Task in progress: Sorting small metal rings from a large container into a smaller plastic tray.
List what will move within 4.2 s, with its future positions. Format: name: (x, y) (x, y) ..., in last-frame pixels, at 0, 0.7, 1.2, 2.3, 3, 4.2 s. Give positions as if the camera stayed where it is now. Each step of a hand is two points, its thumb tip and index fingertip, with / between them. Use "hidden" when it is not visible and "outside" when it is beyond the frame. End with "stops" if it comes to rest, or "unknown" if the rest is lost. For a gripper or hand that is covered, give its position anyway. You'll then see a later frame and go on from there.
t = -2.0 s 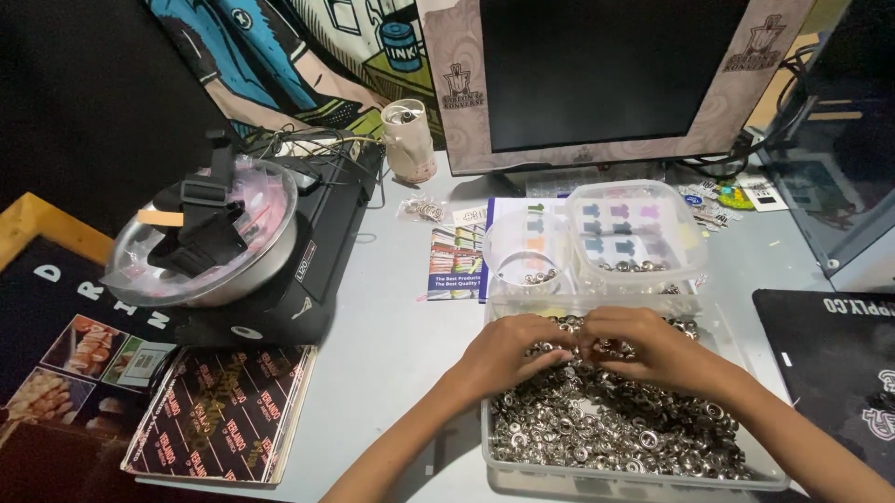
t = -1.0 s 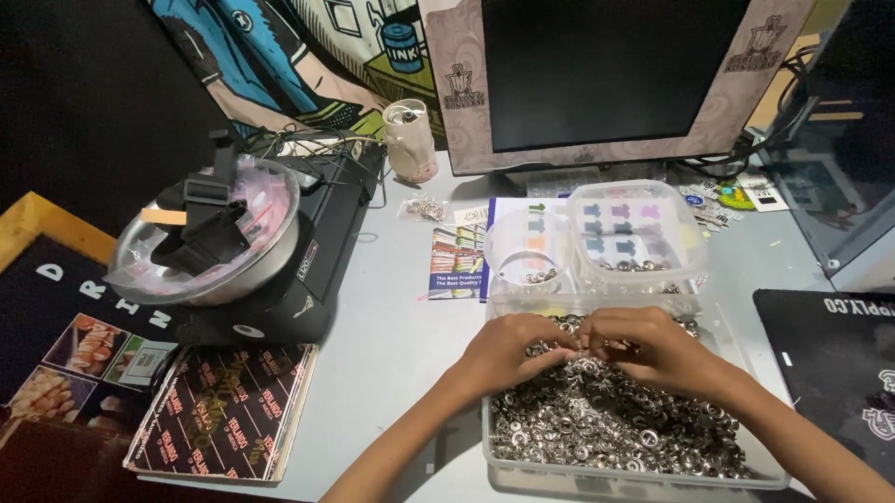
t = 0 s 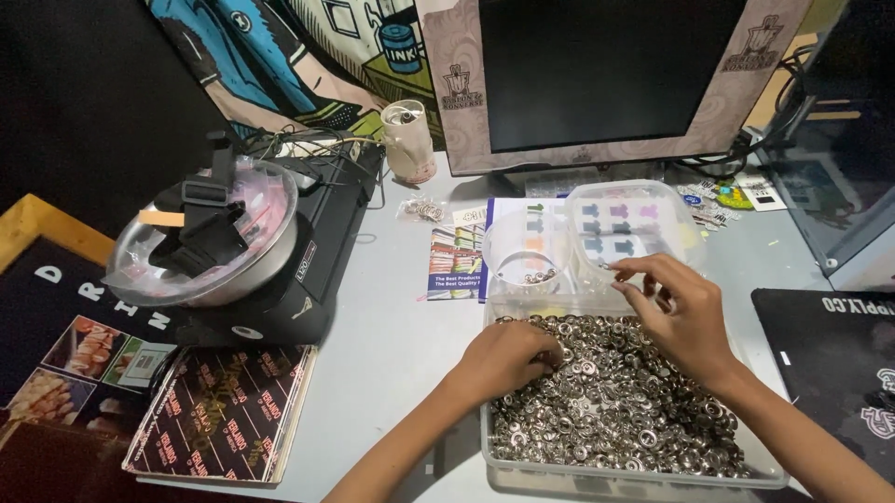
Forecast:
small metal ring: hidden hidden hidden hidden (577, 339) (627, 264)
left hand: (544, 371)/(557, 360) (542, 369)/(561, 361) (560, 386)/(564, 362) (548, 362)/(558, 348) (560, 354)/(566, 339) (561, 381)/(564, 370)
right hand: (628, 288)/(615, 281) (645, 284)/(623, 267) (610, 322)/(598, 322) (600, 378)/(582, 367) (591, 352)/(570, 332) (637, 273)/(634, 267)

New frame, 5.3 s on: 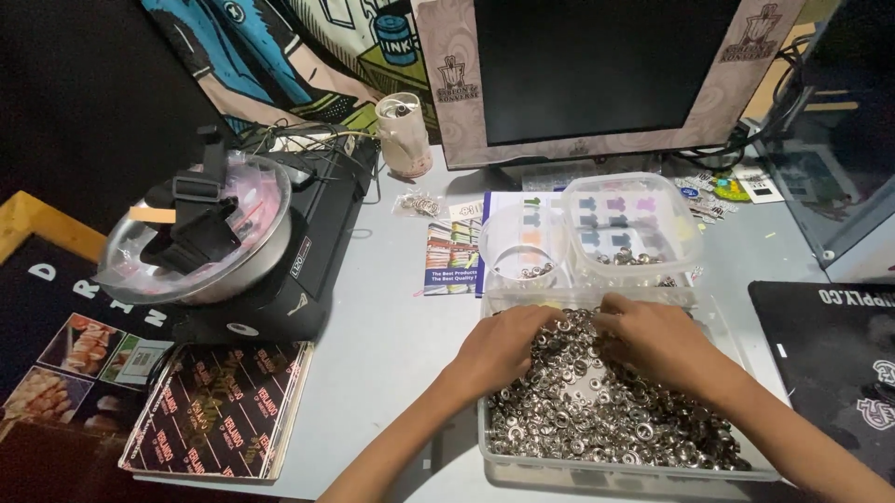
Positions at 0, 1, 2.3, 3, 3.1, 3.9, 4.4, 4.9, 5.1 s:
small metal ring: hidden hidden hidden (562, 335) (562, 332) (499, 258) hidden hidden hidden
left hand: (515, 354)/(558, 318) (547, 365)/(560, 350) (549, 358)/(559, 344) (561, 341)/(562, 327) (560, 337)/(560, 326) (497, 271)/(502, 248) (541, 312)/(546, 307) (546, 348)/(555, 335) (544, 346)/(552, 337)
right hand: (613, 352)/(597, 339) (609, 370)/(588, 363) (588, 375)/(574, 366) (578, 346)/(565, 341) (578, 344)/(565, 338) (583, 375)/(560, 370) (574, 408)/(547, 392) (591, 359)/(591, 352) (577, 399)/(553, 387)

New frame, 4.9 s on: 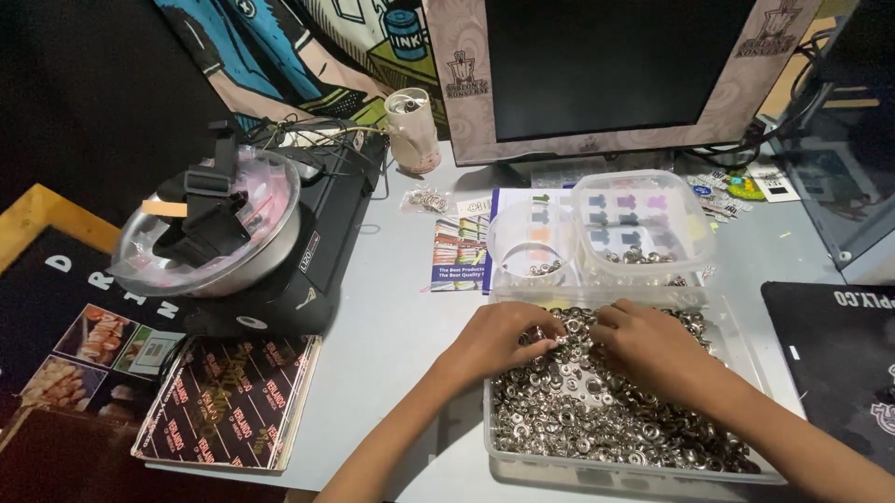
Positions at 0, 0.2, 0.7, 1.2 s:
right hand: (598, 358)/(598, 351) (583, 399)/(559, 386) (595, 378)/(585, 372) (599, 393)/(603, 403)

